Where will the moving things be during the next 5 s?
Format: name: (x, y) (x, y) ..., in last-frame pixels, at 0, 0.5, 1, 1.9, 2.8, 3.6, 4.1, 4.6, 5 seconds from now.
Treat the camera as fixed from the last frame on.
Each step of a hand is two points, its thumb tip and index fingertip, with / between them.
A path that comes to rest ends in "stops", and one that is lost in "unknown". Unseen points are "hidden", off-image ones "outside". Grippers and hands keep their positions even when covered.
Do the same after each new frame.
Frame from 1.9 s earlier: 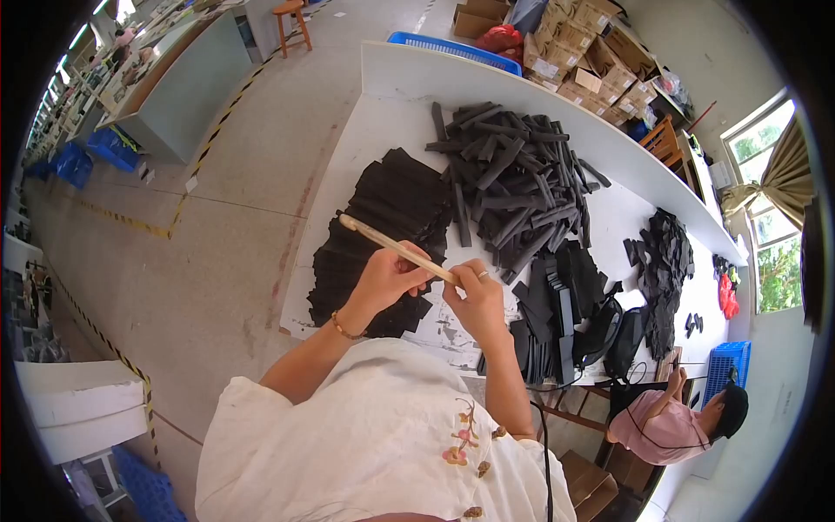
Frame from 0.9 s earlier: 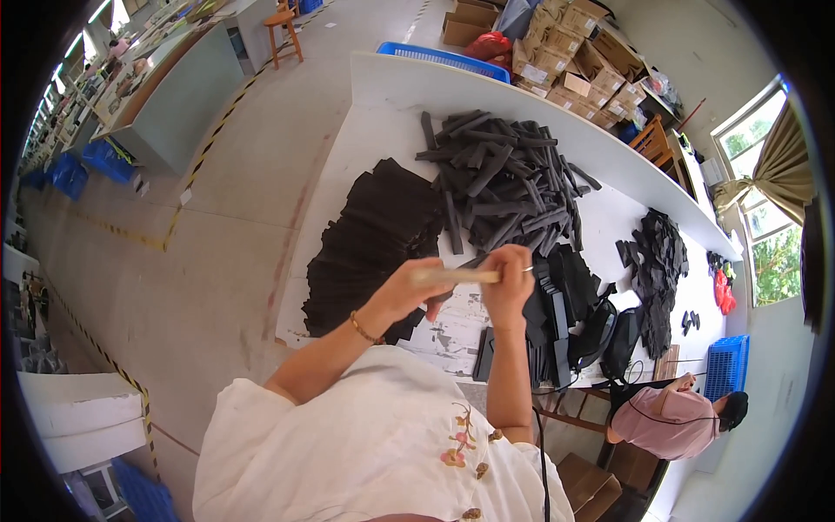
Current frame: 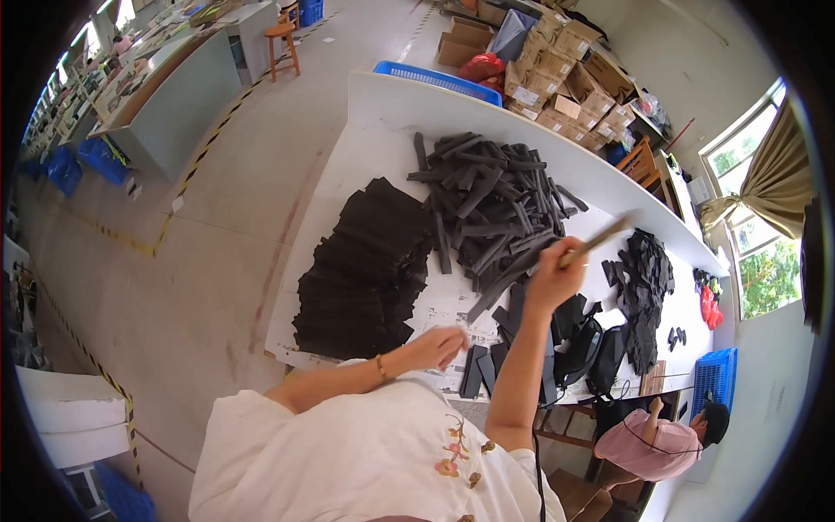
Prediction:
wooden turning stick: (595, 243) (505, 199) (446, 234) (556, 181) (440, 276) (424, 292) (390, 260) (396, 317) (444, 306)
dark fabric tube: (501, 284) (432, 286) (422, 296) (516, 233) hidden hidden hidden hidden hidden
dark fabric tube: hidden hidden hidden hidden (396, 240) (422, 288) (382, 258) (393, 283) (378, 221)
left hand: (462, 338)/(463, 352) (451, 265)/(450, 259) (431, 254)/(437, 261) (406, 294)/(409, 292) (397, 236)/(401, 229) (424, 290)/(434, 280) (397, 257)/(402, 256) (394, 245)/(398, 252) (371, 184)/(377, 186)
right hand: (561, 241)/(560, 245) (467, 259)/(473, 258) (433, 281)/(435, 283) (533, 202)/(539, 202) (460, 308)/(461, 300) (425, 298)/(425, 286) (402, 305)/(402, 298) (405, 347)/(399, 349) (435, 352)/(434, 351)

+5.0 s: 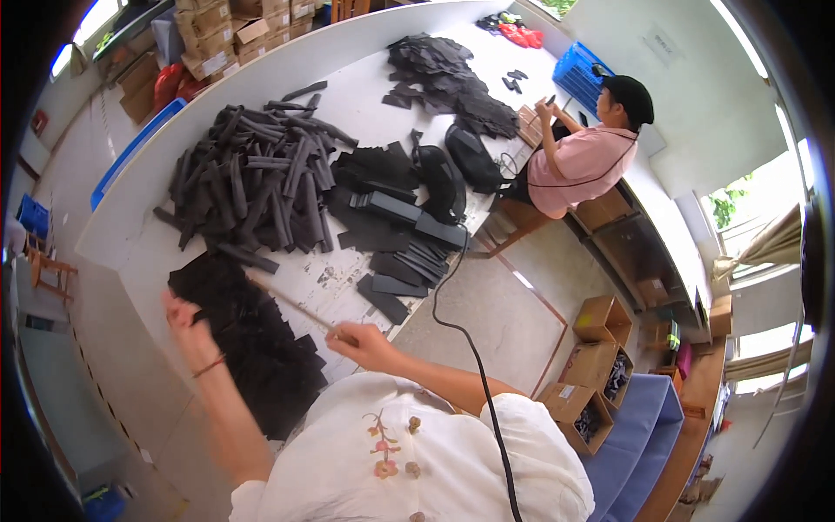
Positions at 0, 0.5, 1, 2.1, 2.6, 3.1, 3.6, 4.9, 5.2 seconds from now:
wooden turning stick: (296, 307) (319, 296) (318, 321) (281, 294) (303, 330) (310, 330) (303, 278) (228, 280) (227, 288)
dark fabric tube: (198, 311) (257, 299) (286, 307) (279, 306) (270, 321) (269, 318) (222, 311) (258, 334) (252, 329)
left hand: (165, 298)/(169, 293) (221, 277)/(228, 278) (271, 278)/(275, 273) (264, 292)/(278, 283) (239, 286)/(251, 284) (251, 306)/(276, 296) (202, 296)/(218, 304) (254, 335)/(249, 332) (257, 341)/(249, 331)
right hand: (332, 344)/(333, 341) (360, 335)/(351, 331) (355, 345)/(347, 341) (314, 330)/(318, 338) (333, 354)/(336, 361) (354, 360)/(355, 362) (325, 329)/(326, 325) (260, 324)/(262, 324) (257, 329)/(265, 338)

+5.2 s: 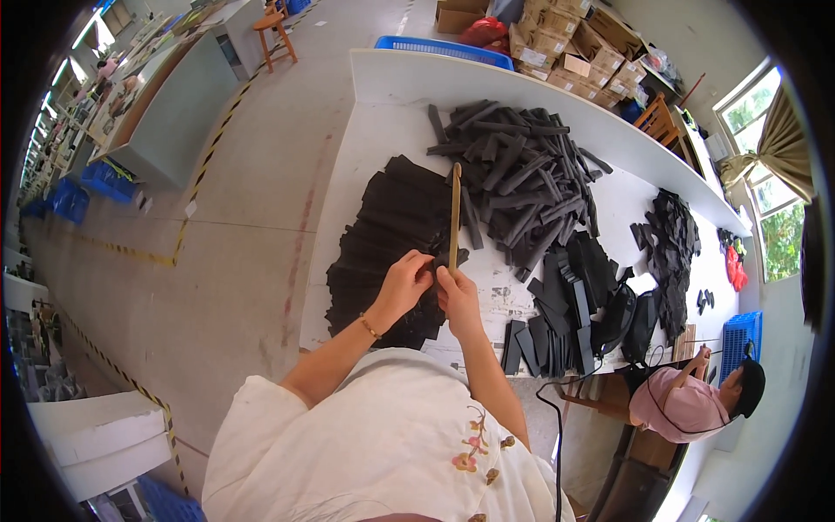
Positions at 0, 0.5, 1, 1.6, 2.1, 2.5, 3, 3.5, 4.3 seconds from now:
wooden turning stick: (455, 221) (479, 214) (468, 224) (469, 225) (554, 220) (569, 190) (581, 190) (471, 237) (505, 242)
dark fabric tube: (437, 264) (444, 284) (437, 284) (445, 289) (468, 275) (494, 280) (507, 261) (448, 258) (490, 243)
left hand: (429, 274)/(433, 262) (435, 282)/(438, 283) (432, 278)/(438, 276) (429, 282)/(432, 287) (441, 283)/(445, 288) (433, 259)/(435, 241) (442, 264)/(448, 259) (438, 226)/(438, 226) (417, 202)/(417, 196)
right hand: (442, 268)/(439, 280) (457, 262)/(451, 276) (450, 268)/(443, 282) (451, 271)/(445, 280) (503, 255)/(495, 261) (537, 234)/(522, 241) (554, 229)/(539, 234) (454, 288)/(459, 284) (512, 277)/(508, 273)

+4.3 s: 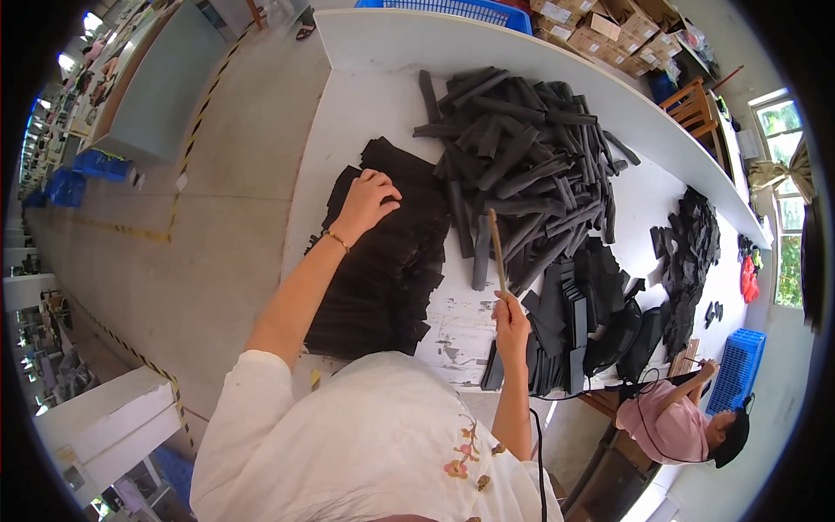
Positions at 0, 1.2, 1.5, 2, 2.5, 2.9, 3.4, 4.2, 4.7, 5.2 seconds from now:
wooden turning stick: (498, 257) (394, 269) (375, 260) (386, 269) (393, 326) (417, 289) (469, 214) (491, 211) (500, 251) (466, 277)
dark fabric tube: (395, 202) (384, 279) (366, 268) (377, 277) (356, 286) (377, 265) (422, 291) (413, 295) hidden hidden
left hand: (395, 204)/(395, 196) (353, 246)/(337, 225) (365, 262)/(381, 253) (370, 265)/(384, 257) (335, 234)/(350, 238) (333, 219)/(351, 220) (431, 302)/(428, 312) (410, 248)/(415, 253) (429, 240)/(424, 231) (412, 240)/(411, 234)
right hand: (500, 302)/(497, 294) (425, 306)/(420, 288) (406, 314)/(404, 294) (406, 324)/(406, 312) (420, 375)/(417, 378) (418, 340)/(426, 336) (445, 270)/(448, 274) (448, 267)/(443, 280) (513, 292)/(517, 287) (504, 314)/(504, 306)

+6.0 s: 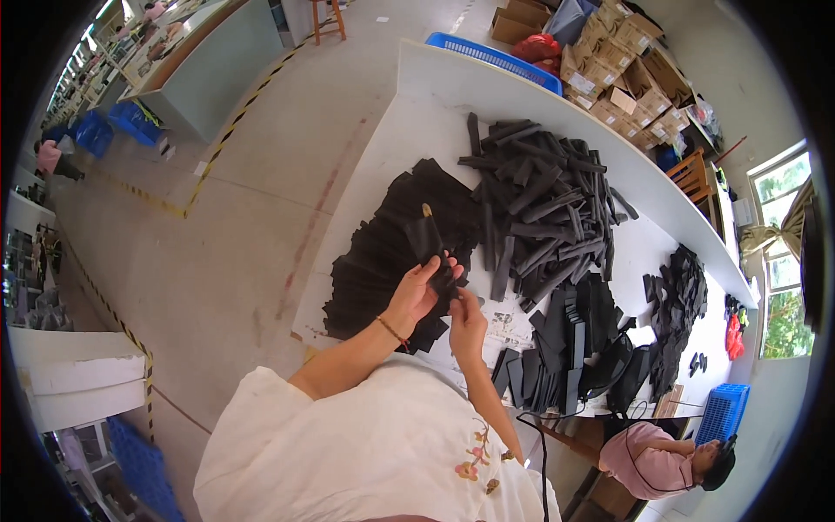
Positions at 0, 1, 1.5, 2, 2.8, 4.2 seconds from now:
wooden turning stick: (442, 253) (449, 349) (497, 279) (453, 240) (573, 194) (608, 221)
dark fabric tube: (433, 256) (424, 285) (423, 273) (461, 287) (531, 282) (519, 258)
left hand: (437, 257)/(447, 255) (411, 232)/(421, 240) (403, 225)/(414, 232) (469, 289)/(480, 270) (463, 265)/(462, 258) (446, 339)/(438, 353)
right hand: (456, 302)/(458, 290) (472, 398)/(469, 402) (446, 325)/(455, 320) (460, 292)/(461, 289) (539, 249)/(532, 260) (559, 236)/(555, 246)

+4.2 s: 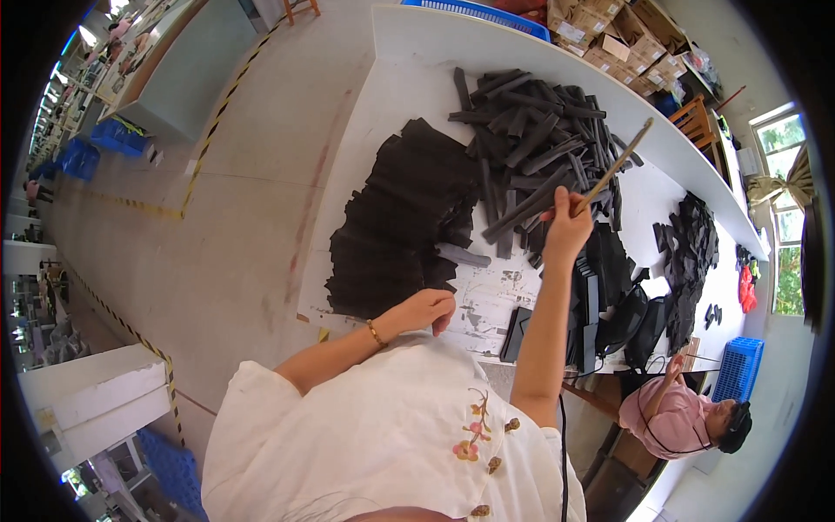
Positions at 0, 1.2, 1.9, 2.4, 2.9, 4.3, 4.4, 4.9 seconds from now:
wooden turning stick: (613, 168) (461, 289) (406, 249) (442, 294) (451, 295) (539, 172) (588, 172) (507, 178)
dark fabric tube: hidden (403, 271) (408, 259) (415, 270) (414, 255) (479, 251) (497, 256) (470, 265)
left hand: (454, 305)/(447, 320) (409, 266)/(408, 262) (411, 246)/(422, 243) (415, 238)/(421, 239) (365, 204)/(389, 200) (472, 282)/(467, 305) (474, 303)/(466, 325) (475, 223)/(479, 222)
right hand: (563, 187)/(559, 197) (497, 309)/(498, 305) (439, 291)/(441, 281) (457, 327)/(454, 324) (467, 332)/(463, 329) (497, 229)/(502, 242) (531, 217)/(530, 234) (485, 244)/(492, 252)

